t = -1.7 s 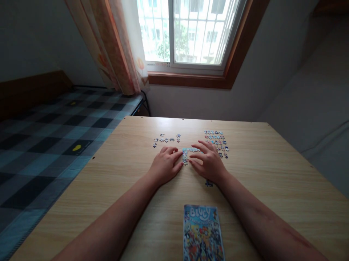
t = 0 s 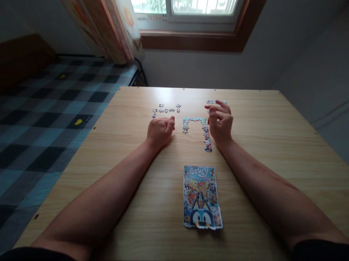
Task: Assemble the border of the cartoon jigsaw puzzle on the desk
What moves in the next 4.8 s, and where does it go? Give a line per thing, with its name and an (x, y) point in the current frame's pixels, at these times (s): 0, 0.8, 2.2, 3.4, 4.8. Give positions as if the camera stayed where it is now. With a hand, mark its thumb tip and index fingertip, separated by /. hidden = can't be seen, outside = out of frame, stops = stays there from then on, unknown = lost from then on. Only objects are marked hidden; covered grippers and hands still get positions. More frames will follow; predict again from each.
small jigsaw edge piece with red patch: (178, 111) (178, 111) (176, 112) (177, 126) (187, 130)
left hand: (174, 117)/(173, 132) (179, 134)/(175, 143) (175, 120)/(176, 114) (175, 125)/(175, 125) (185, 130)/(186, 129)
right hand: (212, 109)/(207, 123) (208, 110)/(210, 127) (209, 108)/(208, 123) (211, 119)/(210, 132) (190, 130)/(190, 131)

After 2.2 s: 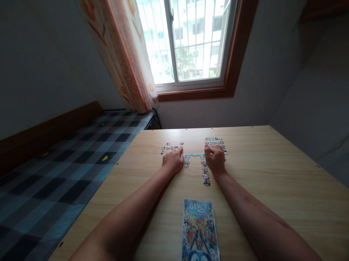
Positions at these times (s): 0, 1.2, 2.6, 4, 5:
small jigsaw edge piece with red patch: (182, 148) (182, 161) (188, 164) (186, 167) (187, 168)
left hand: (181, 155)/(182, 150) (180, 159)/(181, 159) (188, 164)/(189, 163) (186, 161)/(183, 152) (190, 163)/(185, 152)
right hand: (206, 146)/(207, 157) (208, 155)/(209, 166) (192, 164)/(193, 165) (191, 168)/(189, 169) (201, 157)/(199, 157)

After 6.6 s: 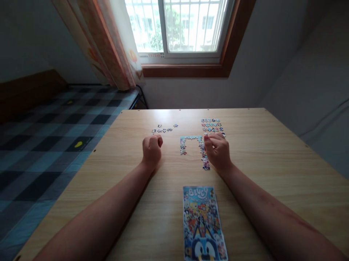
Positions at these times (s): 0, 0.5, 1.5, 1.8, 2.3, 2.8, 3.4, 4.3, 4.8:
small blue jigsaw edge piece: (165, 130) (165, 130) (165, 130) (163, 131) (162, 140) stops
small pale blue jigsaw edge piece: (160, 131) (160, 131) (160, 131) (160, 131) (158, 131) (159, 138) (158, 139) (184, 151) (181, 151)
right hand: (206, 138)/(207, 152) (204, 142)/(208, 157) (201, 145)/(205, 157) (202, 145)/(204, 157) (201, 145)/(205, 157) (202, 144)/(204, 156) (201, 143)/(205, 155) (196, 146)/(197, 153) (189, 152)/(186, 152)

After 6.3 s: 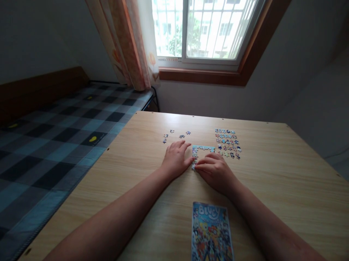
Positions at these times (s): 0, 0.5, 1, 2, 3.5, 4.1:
left hand: (193, 158)/(191, 145) (193, 157)/(192, 146) (190, 152)/(190, 146) (179, 138)/(170, 151) (144, 133)/(154, 138) (154, 136)/(158, 145)
right hand: (197, 168)/(194, 171) (202, 164)/(199, 164) (209, 157)/(206, 157) (217, 156)/(215, 159) stops

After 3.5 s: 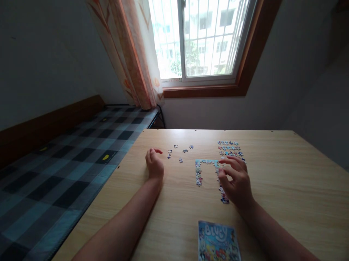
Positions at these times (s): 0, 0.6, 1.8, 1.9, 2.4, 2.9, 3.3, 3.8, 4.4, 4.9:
left hand: (151, 151)/(160, 154) (160, 153)/(164, 161) (182, 161)/(182, 159) (181, 161)/(183, 158) (181, 160)/(180, 160) (182, 161)/(182, 161) (182, 163)/(183, 163) (163, 157)/(165, 160) (163, 158)/(164, 162) (161, 162)/(163, 162)
right hand: (221, 170)/(219, 175) (222, 171)/(220, 176) (221, 169)/(219, 174) (222, 169)/(219, 174) (223, 166)/(222, 174) (225, 164)/(223, 171) (225, 164)/(223, 171) (226, 165)/(223, 172) (226, 167)/(223, 174) (225, 168)/(224, 177)

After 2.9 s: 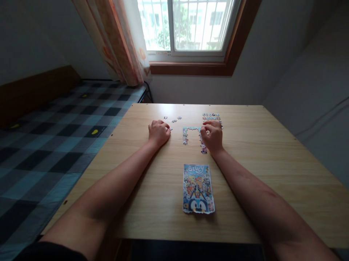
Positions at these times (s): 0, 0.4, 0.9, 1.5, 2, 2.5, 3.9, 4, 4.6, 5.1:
left hand: (169, 129)/(169, 130) (170, 130)/(170, 131) (152, 124)/(154, 127) (152, 125)/(153, 128) (150, 129)/(152, 129) (149, 127)/(149, 129) (153, 127)/(155, 124) (153, 127)/(156, 125) stops

